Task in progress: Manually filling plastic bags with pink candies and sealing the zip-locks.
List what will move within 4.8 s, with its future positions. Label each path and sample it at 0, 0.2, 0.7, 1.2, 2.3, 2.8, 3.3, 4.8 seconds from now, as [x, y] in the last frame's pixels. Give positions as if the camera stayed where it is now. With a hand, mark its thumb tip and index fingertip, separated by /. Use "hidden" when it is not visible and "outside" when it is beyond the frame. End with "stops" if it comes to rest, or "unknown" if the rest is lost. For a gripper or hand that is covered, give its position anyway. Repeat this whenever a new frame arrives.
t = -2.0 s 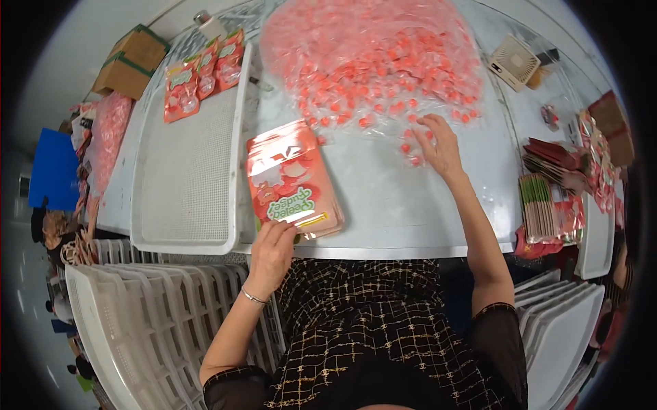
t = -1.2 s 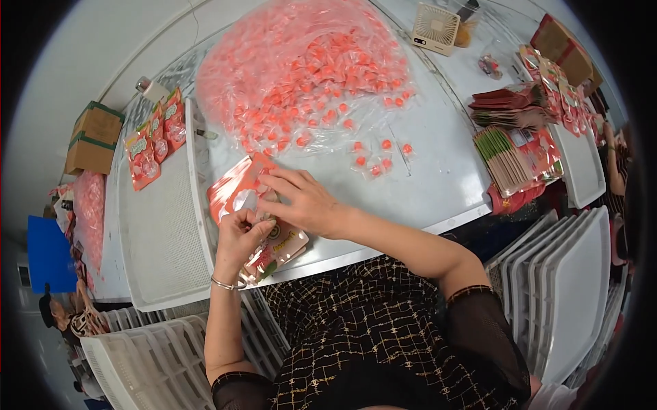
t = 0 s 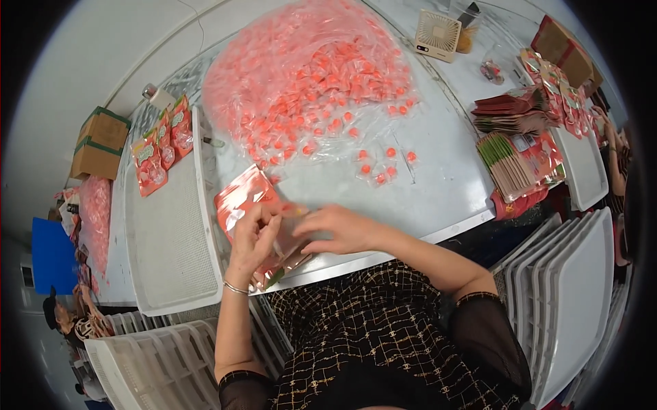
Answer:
red Peeled Fudge zip pouch: [265, 223] [277, 230] [252, 241] [253, 253] [237, 251] [240, 251] [233, 253] [231, 269]
handful of wrapped pink candies: [384, 166] [384, 166] [409, 169] [417, 181] stops
handful of wrapped pink candies: hidden hidden hidden [329, 148] [345, 184] [345, 184] [346, 175] [410, 186]
left hand: [274, 217]/[265, 225] [274, 220]/[269, 231] [227, 235]/[231, 245] [229, 251]/[231, 262] [206, 251]/[215, 261] [209, 250]/[215, 259] [196, 253]/[207, 258] [203, 264]/[209, 276]
right hand: [315, 237]/[302, 223] [378, 157]/[381, 143] [383, 169]/[388, 150] [317, 159]/[323, 141] [345, 159]/[344, 143] [361, 147]/[356, 145] [328, 181]/[327, 164] [314, 152]/[324, 141]

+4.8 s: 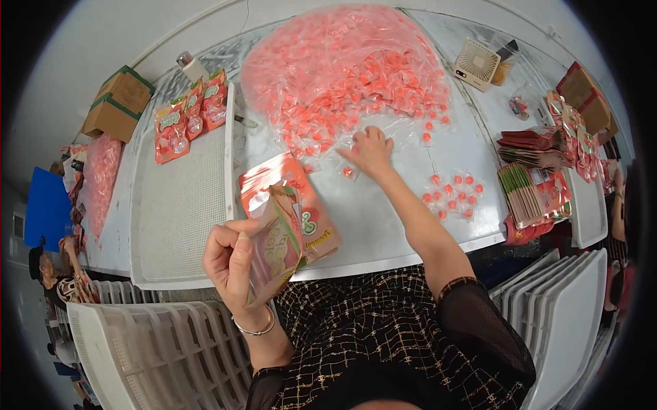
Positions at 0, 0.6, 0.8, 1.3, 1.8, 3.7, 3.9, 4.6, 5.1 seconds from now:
red Peeled Fudge zip pouch: [273, 246] [267, 231] [288, 212] [392, 165] [385, 179] [346, 152] [331, 161] [375, 160] [353, 170]
handful of wrapped pink candies: [464, 195] [464, 195] [464, 195] [464, 195] [464, 195] [464, 195] [464, 195] [410, 112] [342, 143]
handful of wrapped pink candies: [361, 154] [365, 183] [362, 193] [434, 154] [420, 148] hidden hidden hidden hidden
left hand: [243, 237]/[244, 251] [226, 219]/[236, 229] [254, 199]/[259, 212] [385, 152]/[379, 156] [396, 148]/[391, 156] [331, 138]/[334, 149] [314, 142]/[316, 157] [355, 138]/[354, 147] [337, 141]/[337, 147]
right hand: [347, 151]/[358, 142] [382, 147]/[374, 146] [341, 198]/[346, 175] [427, 136]/[422, 142] [406, 138]/[411, 139] [358, 143]/[352, 132] [445, 171]/[456, 149] [402, 100]/[399, 105] [348, 148]/[357, 133]

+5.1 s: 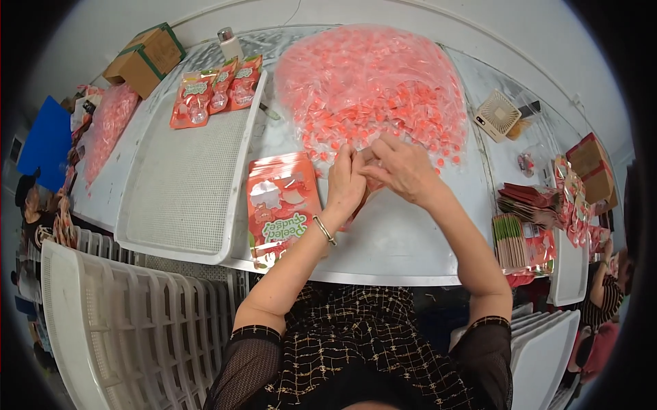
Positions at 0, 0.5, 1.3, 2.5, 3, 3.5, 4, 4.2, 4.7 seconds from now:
red Peeled Fudge zip pouch: [366, 184] [345, 200] [369, 213] [372, 194] [349, 195] [357, 187] [383, 187] [383, 189] [332, 162]
left hand: [358, 155]/[356, 160] [348, 155]/[350, 161] [355, 141]/[355, 151] [369, 173]/[374, 165] [351, 169]/[357, 163] [349, 173]/[350, 167] [365, 176]/[362, 172] [365, 176]/[366, 173] [337, 144]/[339, 135]
right hand: [369, 163]/[381, 152] [349, 165]/[351, 155] [395, 206]/[389, 195] [395, 178]/[396, 174] [369, 171]/[375, 167] [376, 165]/[377, 159] [394, 176]/[395, 173] [393, 176]/[392, 173] [376, 143]/[375, 139]

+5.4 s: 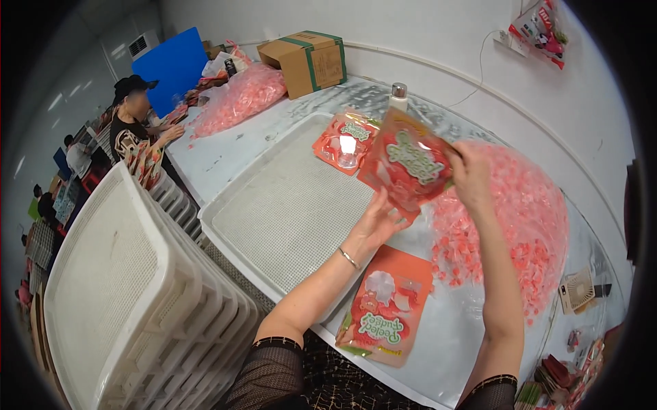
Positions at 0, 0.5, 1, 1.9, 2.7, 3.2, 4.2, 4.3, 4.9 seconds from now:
red Peeled Fudge zip pouch: [410, 164] [315, 125] [307, 126] [328, 138] stops
red Peeled Fudge zip pouch: [386, 304] [386, 304] [386, 304] [384, 303] [386, 299] [392, 303] [397, 320] [401, 319] [404, 320]
handful of wrapped pink candies: hidden hidden hidden [483, 325] [484, 331] [484, 331] [472, 361] [469, 359] [498, 378]
left hand: [380, 187]/[393, 183] [307, 135]/[303, 132] [305, 139]/[296, 139] [367, 353]/[379, 346] [391, 313]/[382, 315] [407, 305]/[398, 306] [410, 320]/[402, 322] [415, 322]/[406, 324] [416, 328]/[405, 330]
right hand: [452, 149]/[449, 144] [440, 237]/[437, 233] [488, 271]/[491, 265] [485, 331]/[492, 322] [401, 338]/[403, 334] [417, 338]/[419, 327] [465, 350]/[477, 337] [446, 351]/[458, 339] [472, 305]/[484, 297]

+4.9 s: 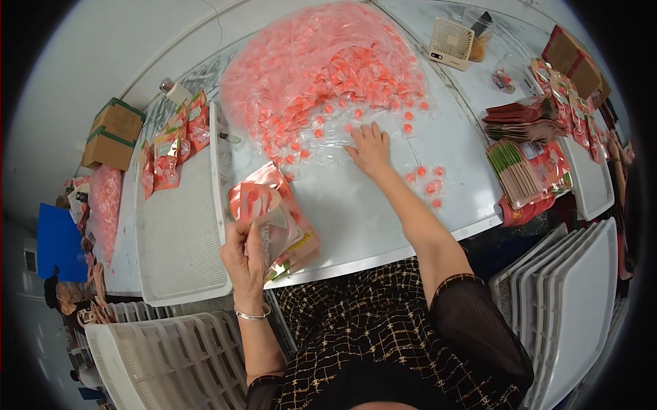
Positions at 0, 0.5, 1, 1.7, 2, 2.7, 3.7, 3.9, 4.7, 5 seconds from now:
red Peeled Fudge zip pouch: [270, 223] [257, 234] [254, 230] [262, 221] [246, 232] [311, 159] [349, 140] [318, 143] [344, 170] [352, 149]
handful of wrapped pink candies: [364, 139] [387, 196] [387, 196] [387, 196] [387, 196] [387, 196] [387, 196] [387, 196] [335, 128] hidden
handful of wrapped pink candies: hidden hidden hidden [331, 152] [337, 168] [373, 144] hidden hidden hidden hidden
left hand: [254, 225]/[253, 234] [236, 231]/[238, 240] [232, 231]/[235, 237] [245, 226]/[248, 229] [220, 233]/[223, 237] [294, 147]/[293, 156] [328, 130]/[324, 136] [294, 132]/[293, 140] [331, 132]/[330, 141] [331, 136]/[328, 145]
right hand: [349, 149]/[353, 133] [380, 127]/[370, 128] [362, 165]/[363, 146] [325, 163]/[325, 147] [347, 108]/[343, 108] [369, 119]/[359, 120] [352, 190]/[349, 167] [360, 179]/[348, 146] [336, 126]/[334, 119] [356, 166]/[349, 153]

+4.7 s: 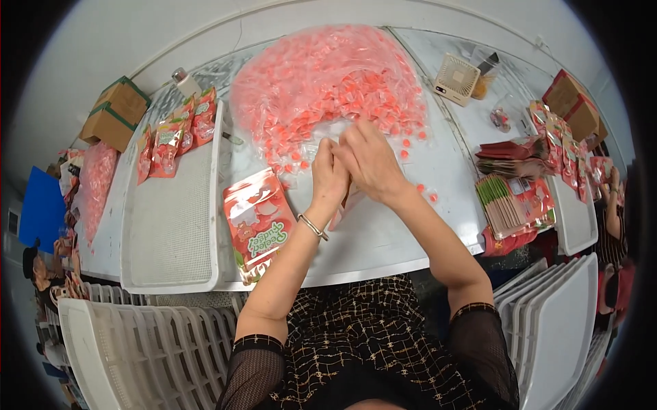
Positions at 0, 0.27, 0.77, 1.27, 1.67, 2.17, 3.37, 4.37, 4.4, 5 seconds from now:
red Peeled Fudge zip pouch: [346, 184] [357, 165] [352, 178] [355, 180] [352, 188] [354, 166] [335, 203] [251, 195] stops
handful of wrapped pink candies: [426, 194] [426, 194] [420, 199] [421, 142] [335, 149] hidden hidden hidden hidden hidden
left hand: [342, 146]/[339, 155] [342, 150]/[337, 158] [335, 150]/[329, 160] [340, 154]/[334, 164] [331, 144]/[335, 147] [341, 151]/[336, 159] [321, 154]/[336, 170] [232, 176]/[237, 166] [232, 177]/[237, 168] [237, 178]/[243, 172]
right hand: [350, 140]/[350, 134] [360, 181]/[356, 168] [410, 208]/[413, 187] [409, 131]/[409, 140] [352, 159]/[346, 151] [377, 168]/[370, 154] [357, 197]/[359, 182] [257, 159]/[254, 148] [258, 162]/[255, 153] [252, 176]/[259, 168]

